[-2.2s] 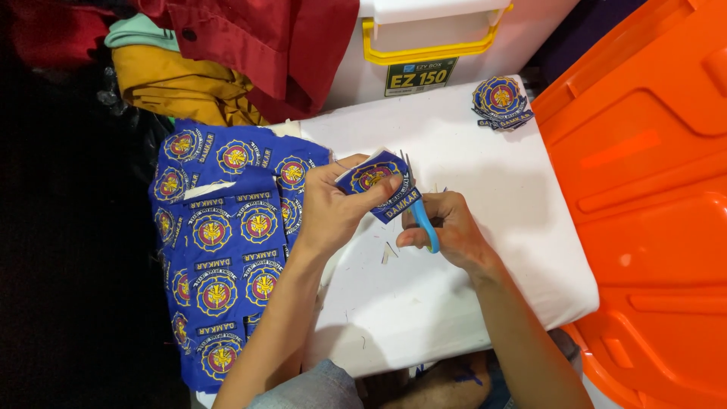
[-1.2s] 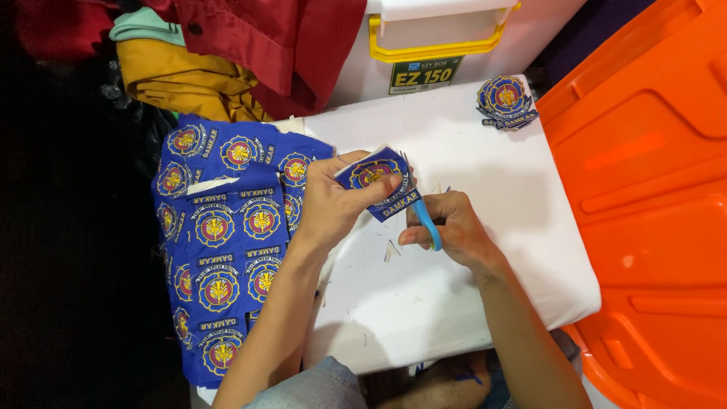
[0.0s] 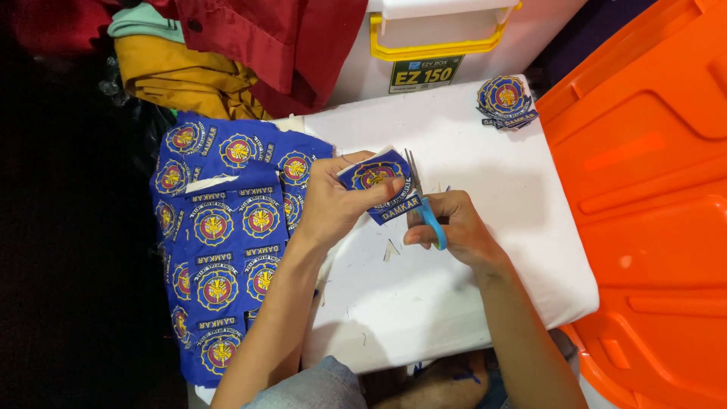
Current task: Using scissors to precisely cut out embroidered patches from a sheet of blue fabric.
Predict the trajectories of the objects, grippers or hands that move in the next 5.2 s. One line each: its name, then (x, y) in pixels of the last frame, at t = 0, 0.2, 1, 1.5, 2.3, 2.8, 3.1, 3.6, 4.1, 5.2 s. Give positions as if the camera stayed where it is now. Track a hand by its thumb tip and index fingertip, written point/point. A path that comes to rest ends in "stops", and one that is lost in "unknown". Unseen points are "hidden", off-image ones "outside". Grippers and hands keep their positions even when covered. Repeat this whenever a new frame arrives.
blue embroidered DAMKAR patch: (378, 182) (372, 179) (381, 137) (399, 146) (410, 152) (415, 152) (417, 153) stops
left hand: (402, 187)/(393, 179) (411, 180)/(399, 174) (391, 164)/(378, 143) (394, 168)/(385, 126) (390, 162)/(387, 147) (390, 162)/(380, 140) (387, 165)/(376, 145) (387, 164)/(376, 146) (384, 156)/(378, 143) (385, 156)/(380, 142)

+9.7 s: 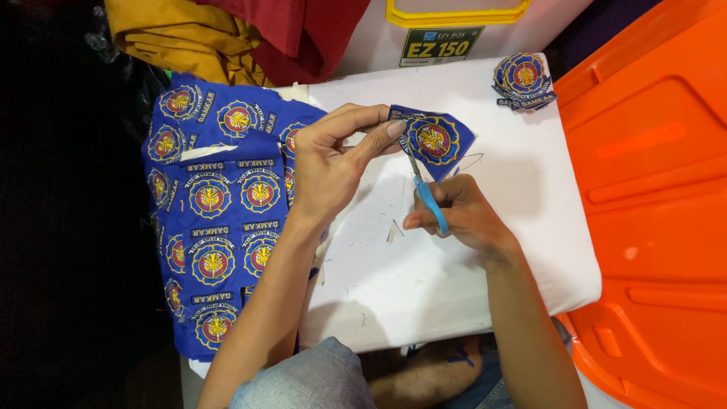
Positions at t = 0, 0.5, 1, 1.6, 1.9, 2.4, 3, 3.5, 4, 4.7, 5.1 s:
blue embroidered DAMKAR patch: (432, 139) (430, 130) (420, 113) (424, 122) (424, 124) (413, 130) (409, 129) (408, 138) stops
blue-handled scissors: (420, 185) (423, 183) (441, 188) (444, 191) (441, 191) (438, 190) stops
left hand: (398, 126)/(396, 112) (399, 125)/(394, 110) (407, 135)/(401, 113) (413, 149)/(403, 120) (421, 158)/(407, 124) (425, 159)/(412, 136) (423, 154)/(415, 136) (423, 158)/(416, 141) (420, 154)/(411, 139) (427, 150)/(418, 140) (426, 149)/(416, 138)
right hand: (407, 221)/(421, 229) (407, 222)/(419, 226) (435, 222)/(436, 235) (454, 227)/(440, 246) (449, 226)/(434, 243) (436, 221)/(430, 236) (434, 230)/(425, 236) (423, 229)/(433, 231) (420, 227)/(428, 230) (422, 221)/(436, 227) (417, 218)/(433, 229)

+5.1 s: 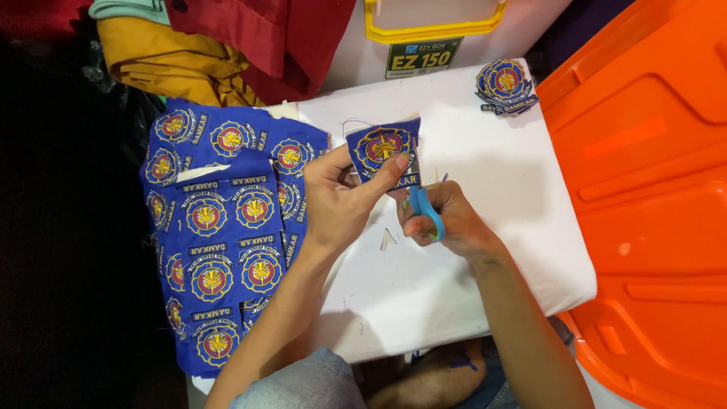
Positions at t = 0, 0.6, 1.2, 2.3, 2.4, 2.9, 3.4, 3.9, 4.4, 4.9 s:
right hand: (402, 227)/(421, 236) (392, 221)/(415, 233) (401, 223)/(421, 229) (396, 219)/(417, 225) (398, 222)/(418, 226) (402, 221)/(420, 226) (400, 221)/(414, 226) stops

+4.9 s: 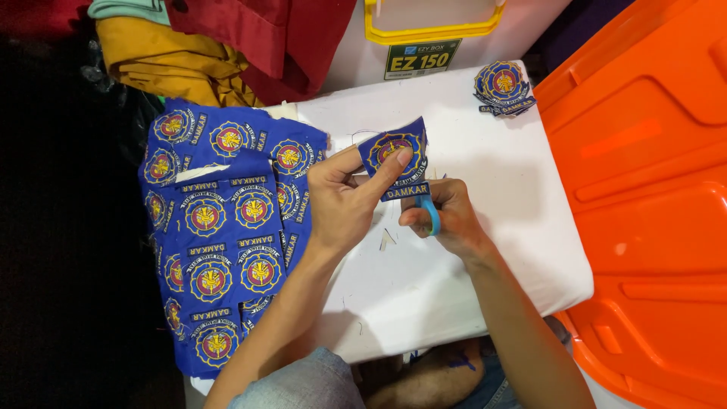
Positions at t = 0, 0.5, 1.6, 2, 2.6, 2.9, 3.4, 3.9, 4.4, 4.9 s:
blue embroidered DAMKAR patch: (396, 159) (397, 157) (390, 162) (384, 164) (381, 167) (384, 167) (386, 165) (384, 173) (389, 170) (394, 168)

